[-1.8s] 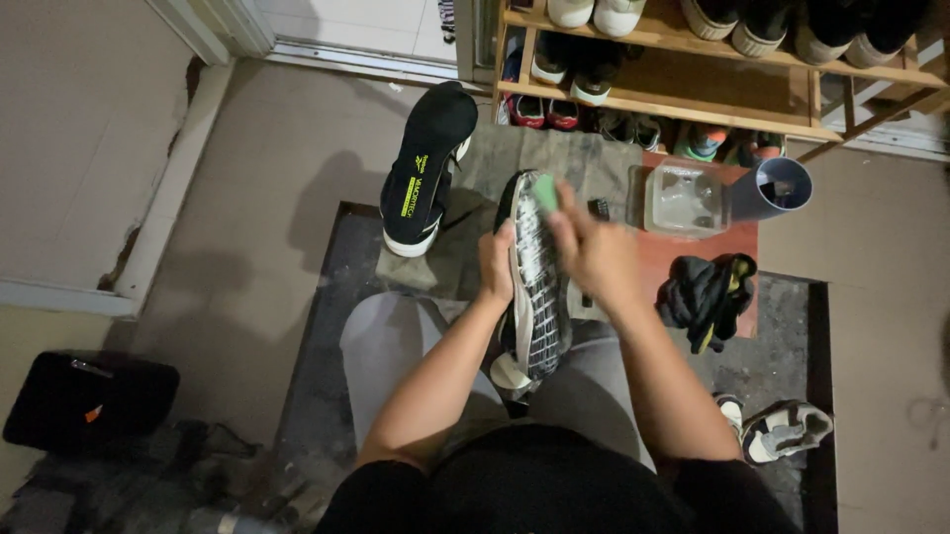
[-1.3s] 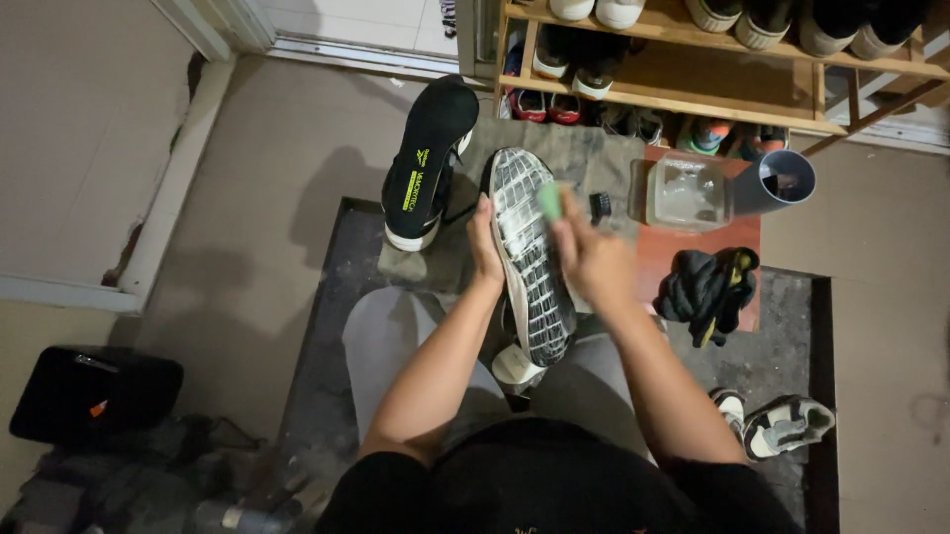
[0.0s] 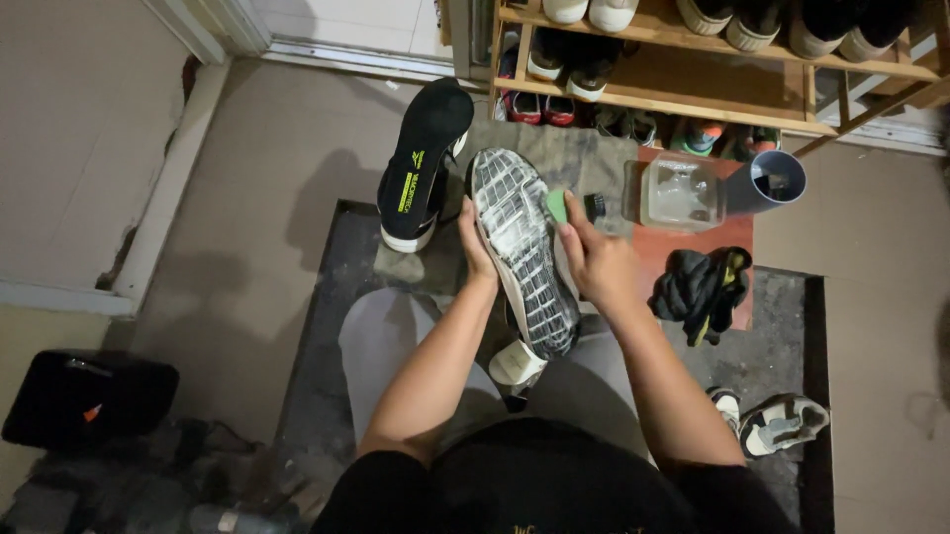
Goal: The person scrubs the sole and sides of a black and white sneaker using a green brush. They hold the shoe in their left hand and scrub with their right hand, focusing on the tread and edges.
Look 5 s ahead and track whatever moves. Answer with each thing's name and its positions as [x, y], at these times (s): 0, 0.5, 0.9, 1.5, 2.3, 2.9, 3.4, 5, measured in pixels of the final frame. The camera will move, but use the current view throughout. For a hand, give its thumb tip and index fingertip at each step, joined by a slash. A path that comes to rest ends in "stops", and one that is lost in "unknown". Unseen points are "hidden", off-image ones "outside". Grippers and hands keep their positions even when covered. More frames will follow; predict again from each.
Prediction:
black and white sneaker with soapy sole: [522, 252] [526, 246] [523, 256] [522, 251] [523, 255] [526, 258] [530, 254] [537, 269]
green scrubbing brush: [558, 209] [516, 250] [536, 237] [527, 245] [560, 227] [561, 221] [514, 251] [519, 237]
left hand: [465, 194]/[490, 176] [480, 194]/[504, 194] [470, 198]/[488, 186] [472, 191]/[491, 181] [474, 192]/[489, 181] [479, 194]/[492, 184] [491, 195]/[516, 194] [492, 218]/[508, 213]
right hand: [564, 231]/[565, 195] [525, 276]/[519, 239] [538, 261]/[539, 226] [534, 266]/[530, 232] [563, 252]/[562, 215] [560, 243]/[560, 210] [521, 276]/[518, 239] [535, 259]/[534, 218]

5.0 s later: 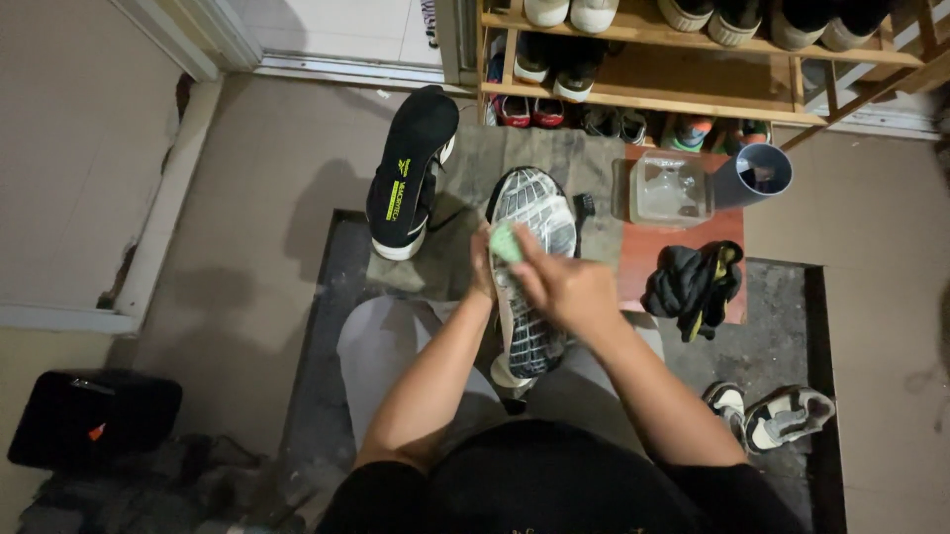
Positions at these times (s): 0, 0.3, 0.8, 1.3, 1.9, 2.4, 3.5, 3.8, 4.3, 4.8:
black and white sneaker with soapy sole: [530, 274] [529, 277] [527, 280] [530, 286] [529, 282] [524, 274] [508, 272] [495, 254] [521, 229] [516, 221]
green scrubbing brush: [506, 245] [507, 244] [557, 193] [550, 208] [540, 227] [581, 200] [511, 269] [578, 224] [612, 254] [589, 254]
left hand: [484, 226]/[499, 220] [492, 225]/[518, 234] [503, 229]/[511, 250] [523, 240]/[520, 263] [505, 233]/[503, 254] [481, 218]/[512, 217] [463, 193]/[507, 183] [433, 191]/[465, 179] [445, 169]/[478, 180] [483, 212]/[481, 192]
right hand: [524, 266]/[520, 225] [523, 256]/[521, 222] [551, 223]/[554, 183] [551, 229]/[552, 192] [548, 245]/[549, 205] [567, 228]/[572, 190] [527, 281]/[517, 255] [579, 252]/[578, 225] [605, 253]/[607, 272] [570, 260]/[577, 236]

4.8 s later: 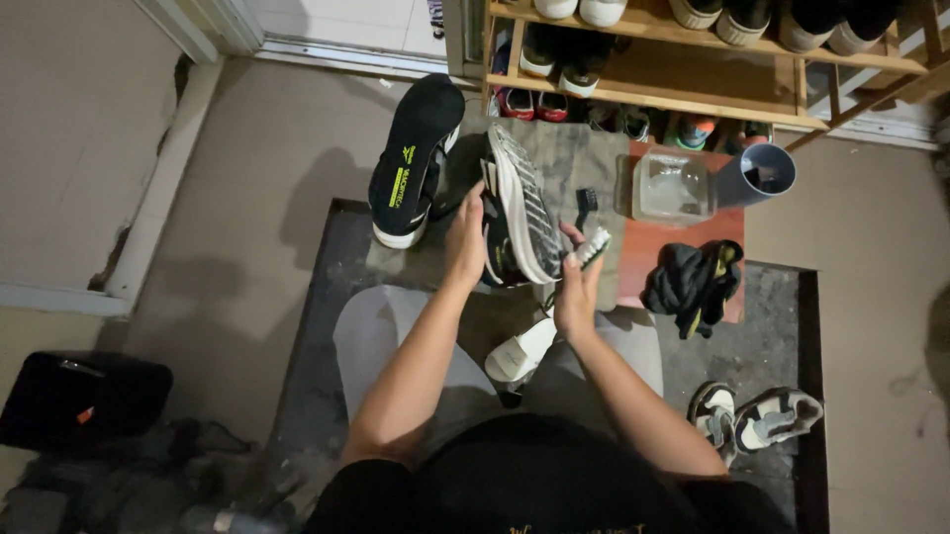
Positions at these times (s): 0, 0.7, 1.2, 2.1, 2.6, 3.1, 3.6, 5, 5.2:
black and white sneaker with soapy sole: [520, 212] [491, 209] [520, 183] [502, 188] stops
green scrubbing brush: [592, 248] [568, 255] [595, 243] [530, 197] [530, 198] [502, 244] [543, 187] [538, 189] [508, 230]
left hand: [486, 202]/[484, 182] [501, 272]/[457, 211] [513, 247]/[478, 183] [496, 251]/[457, 192] stops
right hand: [572, 254]/[580, 230] [554, 265]/[551, 240] [577, 251]/[579, 234] [532, 215]/[536, 185] [529, 221]/[529, 198] [515, 246]/[515, 230] [544, 217]/[542, 194] [534, 214]/[540, 191] [512, 237]/[516, 211]

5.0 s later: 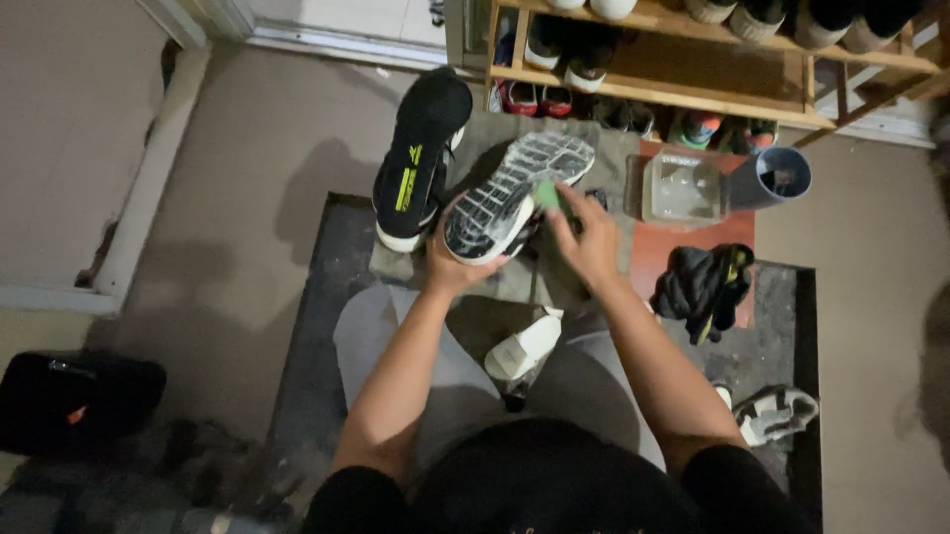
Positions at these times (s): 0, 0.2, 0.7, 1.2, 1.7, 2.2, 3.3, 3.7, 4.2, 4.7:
black and white sneaker with soapy sole: [514, 197] [514, 201] [514, 200] [518, 198] [525, 201] [529, 193] [539, 191] [539, 187] [545, 183] [539, 189]
green scrubbing brush: [546, 197] [516, 239] [549, 197] [515, 219] [499, 243] [526, 192] [525, 176] [546, 162] [485, 238] [558, 174]
left hand: [503, 258]/[465, 203] [506, 260]/[468, 204] [501, 261]/[464, 199] [502, 253]/[469, 200] [506, 266]/[481, 199] [498, 259]/[488, 187] [494, 253]/[511, 170] [497, 253]/[513, 167] [509, 259]/[519, 173] [508, 257]/[514, 166]
right hand: [543, 223]/[549, 200] [519, 246]/[524, 220] [540, 216]/[542, 189] [520, 237]/[519, 213] [523, 253]/[525, 234] [530, 210]/[541, 198] [528, 198]/[529, 173] [536, 190]/[541, 168] [507, 241]/[506, 216] [554, 200]/[557, 176]

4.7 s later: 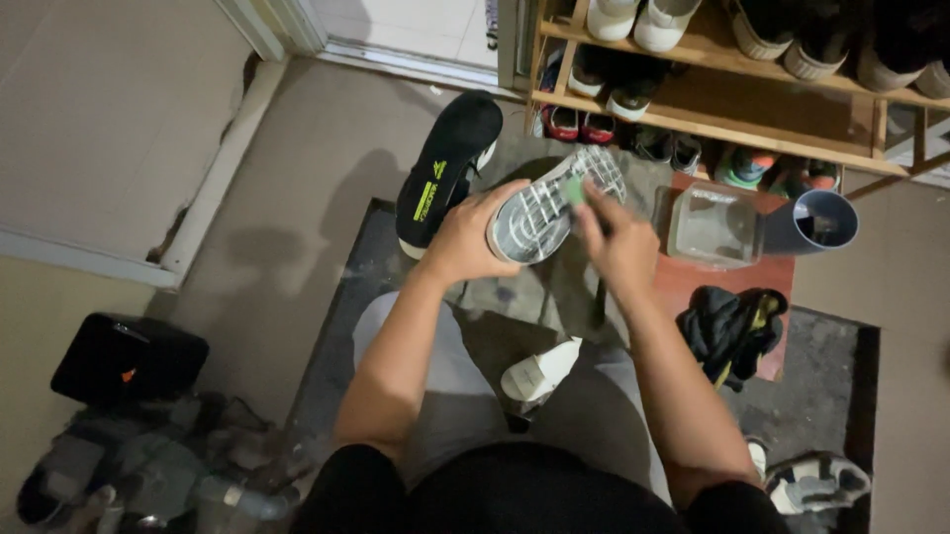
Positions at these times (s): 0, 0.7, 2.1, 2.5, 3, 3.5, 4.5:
black and white sneaker with soapy sole: [554, 205] [547, 209] [566, 201] [583, 196] [577, 198] [563, 202] [546, 210]
green scrubbing brush: [574, 191] [570, 207] [595, 189] [583, 206] [635, 182] [621, 187] [594, 197]
left hand: [517, 270]/[530, 181] [508, 278]/[512, 195] [516, 269]/[517, 194] [545, 251]/[535, 183] [531, 269]/[539, 202] [516, 268]/[527, 194] [507, 286]/[513, 198]
right hand: [568, 217]/[574, 193] [566, 226]/[575, 211] [594, 209]/[600, 180] [590, 223]/[594, 187] [627, 204]/[634, 190] [620, 203]/[623, 183] [595, 217]/[601, 194]

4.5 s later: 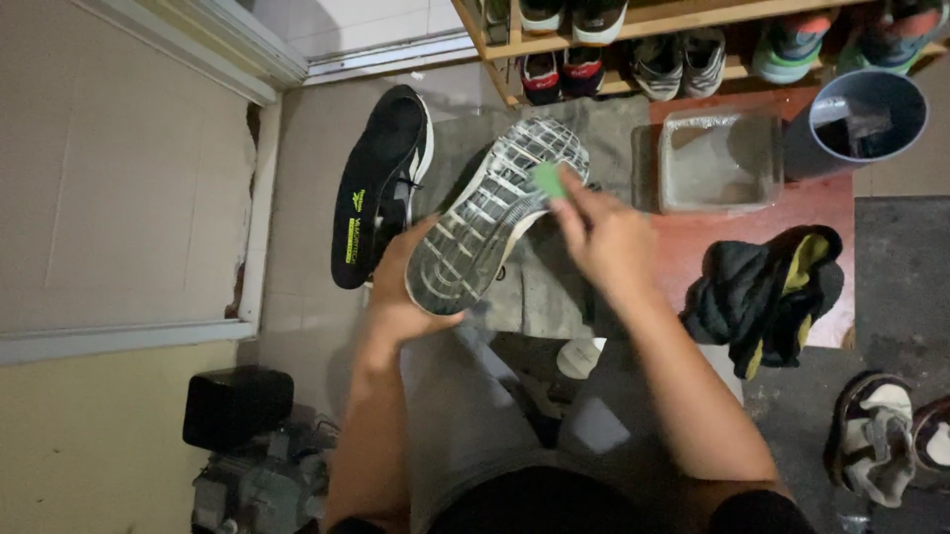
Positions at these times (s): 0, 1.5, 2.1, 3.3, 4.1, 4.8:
black and white sneaker with soapy sole: [494, 215] [479, 231] [480, 236] [483, 235] stops
green scrubbing brush: [549, 182] [494, 208] [497, 182] [530, 142] [561, 147] [490, 249]
left hand: [472, 313]/[450, 215] [470, 309]/[423, 241] [470, 314]/[429, 244] [475, 318]/[435, 244] stops
right hand: [555, 206]/[559, 175] [514, 226]/[512, 195] [510, 200]/[507, 170] [530, 165]/[546, 153] [550, 168]/[564, 155] [501, 265]/[505, 237]

